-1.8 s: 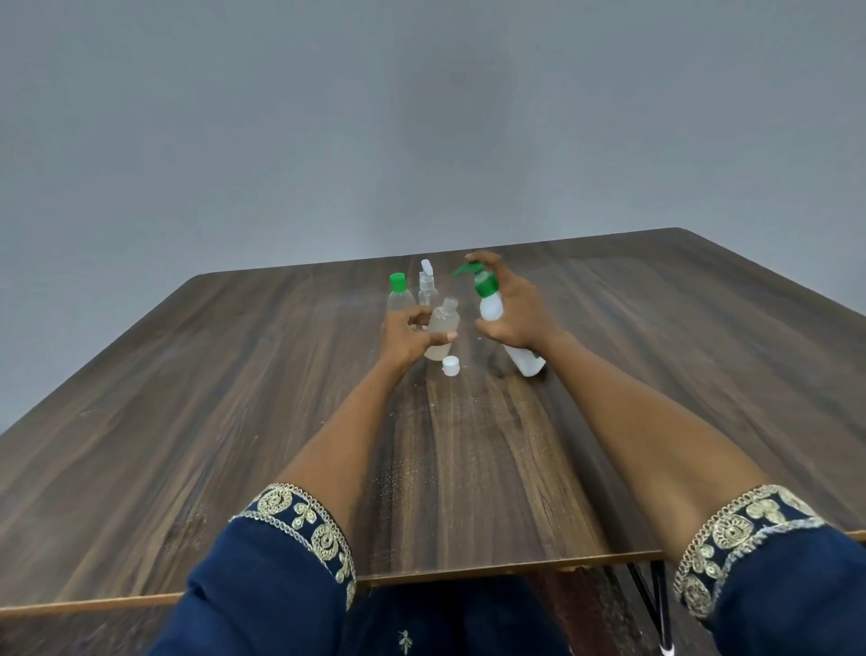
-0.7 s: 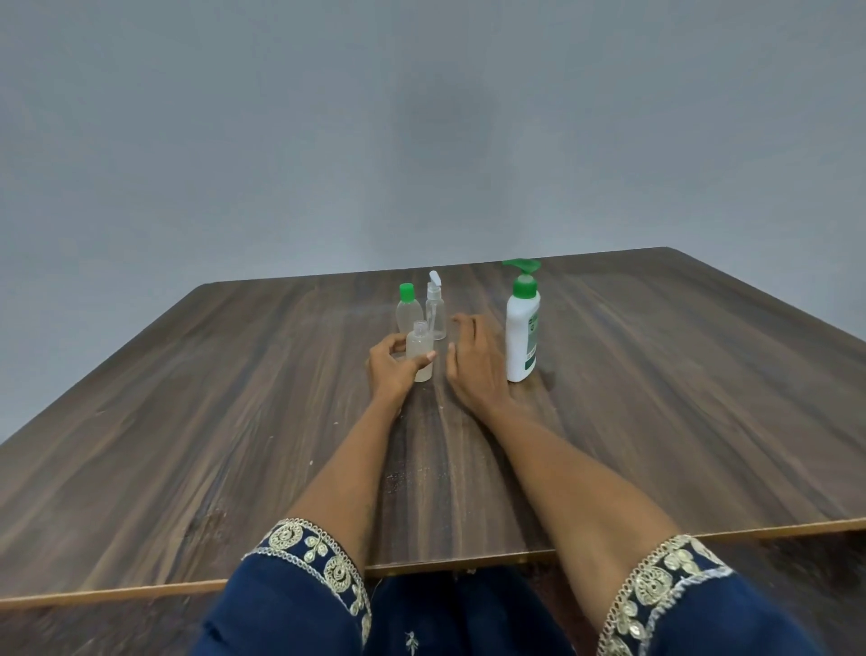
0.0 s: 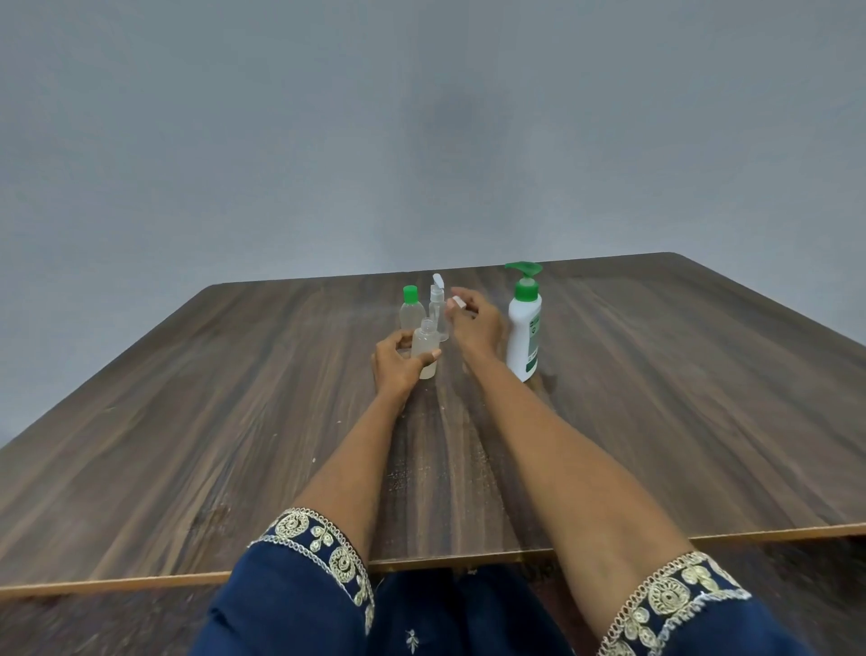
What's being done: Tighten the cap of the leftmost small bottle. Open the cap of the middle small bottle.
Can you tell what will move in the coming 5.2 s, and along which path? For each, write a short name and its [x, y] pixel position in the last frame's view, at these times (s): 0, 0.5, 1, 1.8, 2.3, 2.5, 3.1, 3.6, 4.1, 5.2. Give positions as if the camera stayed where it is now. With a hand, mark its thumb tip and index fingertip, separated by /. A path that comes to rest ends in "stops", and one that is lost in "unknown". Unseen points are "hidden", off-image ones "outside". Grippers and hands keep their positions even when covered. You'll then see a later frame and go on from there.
small frosted bottle: [425, 350] [418, 349] [423, 342] [423, 347] [426, 355] [426, 354] [410, 347] [407, 349] [407, 351] [360, 336]
white screw cap: [459, 303] [422, 310] [428, 306] [430, 313] [433, 321] [435, 320] [422, 318] [420, 321] [418, 324] [356, 313]
left hand: [439, 350]/[418, 335] [429, 349]/[411, 334] [435, 344]/[415, 328] [431, 347]/[419, 328] [432, 351]/[424, 334] [434, 352]/[428, 330] [421, 348]/[411, 328] [418, 352]/[409, 331] [418, 353]/[409, 332] [375, 338]/[349, 326]
right hand: [453, 303]/[452, 295] [416, 316]/[421, 306] [437, 314]/[424, 298] [443, 325]/[426, 312] [445, 326]/[430, 318] [425, 326]/[446, 323] [421, 323]/[416, 290] [410, 328]/[427, 319] [420, 329]/[417, 319] [417, 314]/[413, 301]

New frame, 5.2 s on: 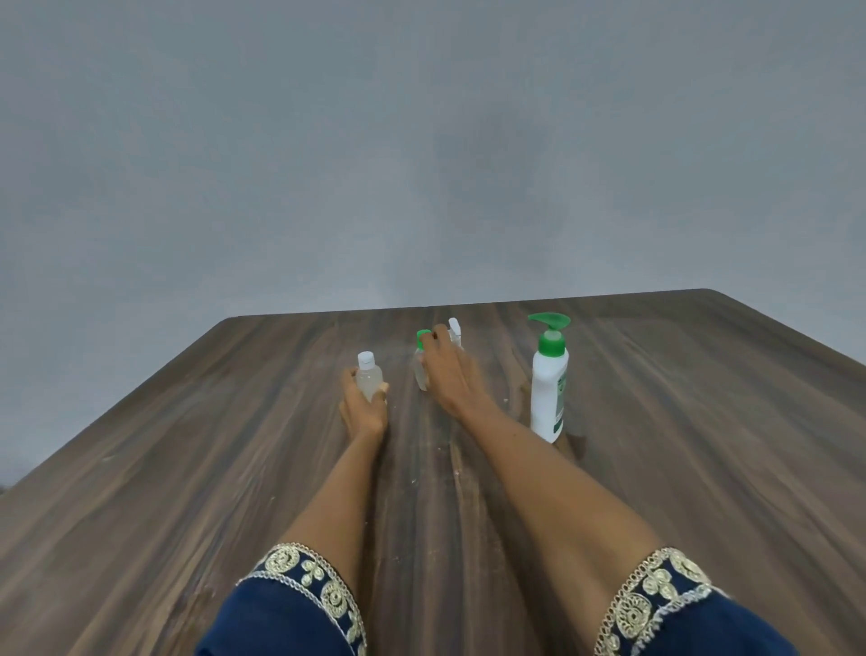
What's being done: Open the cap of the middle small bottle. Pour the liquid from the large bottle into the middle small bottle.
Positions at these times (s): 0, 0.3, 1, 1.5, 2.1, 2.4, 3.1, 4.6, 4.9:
large white bottle with green pump: [548, 387] [548, 387] [548, 387] [548, 387] [548, 387] [548, 387] [548, 387] [519, 397] [507, 402]
small clear bottle: [422, 369] [419, 373] [440, 396] [426, 426] [411, 411] [415, 412] [392, 409] [428, 405] [424, 378]
green screw cap: [422, 338] [419, 335] [456, 360] [441, 380] [429, 375] [434, 376] [439, 412] stops
left hand: [385, 386]/[359, 373] [391, 390]/[333, 361] [455, 390]/[433, 384] [432, 411]/[426, 407] [419, 403]/[412, 387] [424, 405]/[419, 383] [404, 402]/[387, 389] [444, 400]/[425, 376] [442, 376]/[420, 354]
right hand: [430, 362]/[427, 347] [432, 355]/[418, 323] [438, 351]/[461, 376] [428, 387]/[434, 395] [432, 387]/[418, 380] [414, 377]/[428, 386] [432, 417]/[443, 406] [478, 376]/[521, 300] [470, 391]/[483, 314]

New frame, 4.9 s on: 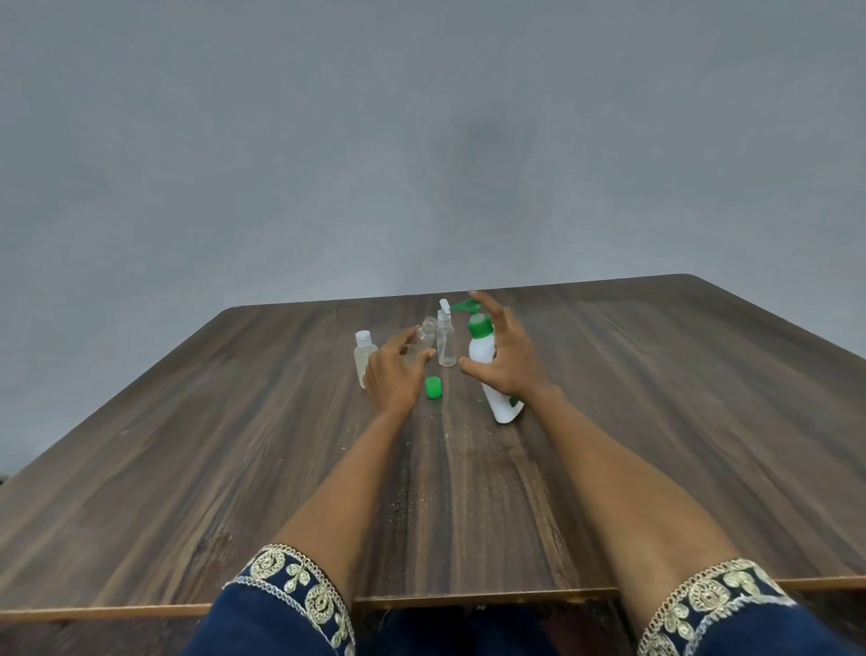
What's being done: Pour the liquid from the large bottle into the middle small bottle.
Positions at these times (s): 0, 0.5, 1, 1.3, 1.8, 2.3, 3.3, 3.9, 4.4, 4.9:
large white bottle with green pump: [491, 368] [477, 376] [475, 380] [477, 379] [477, 381] [482, 380] [487, 381] stops
small clear bottle: [415, 345] [408, 352] [406, 361] [411, 365] [411, 368] [419, 368] stops
left hand: [433, 349]/[413, 330] [424, 353]/[411, 333] [426, 361]/[407, 342] [428, 363]/[414, 346] [425, 372]/[410, 352] [434, 372]/[418, 353] stops
right hand: [458, 361]/[470, 291] [446, 377]/[437, 309] [446, 379]/[428, 320] [446, 379]/[438, 328] [448, 381]/[429, 335] [455, 379]/[437, 334] [460, 380]/[444, 332] [459, 380]/[441, 329] [460, 380]/[439, 330] [466, 375]/[448, 330]

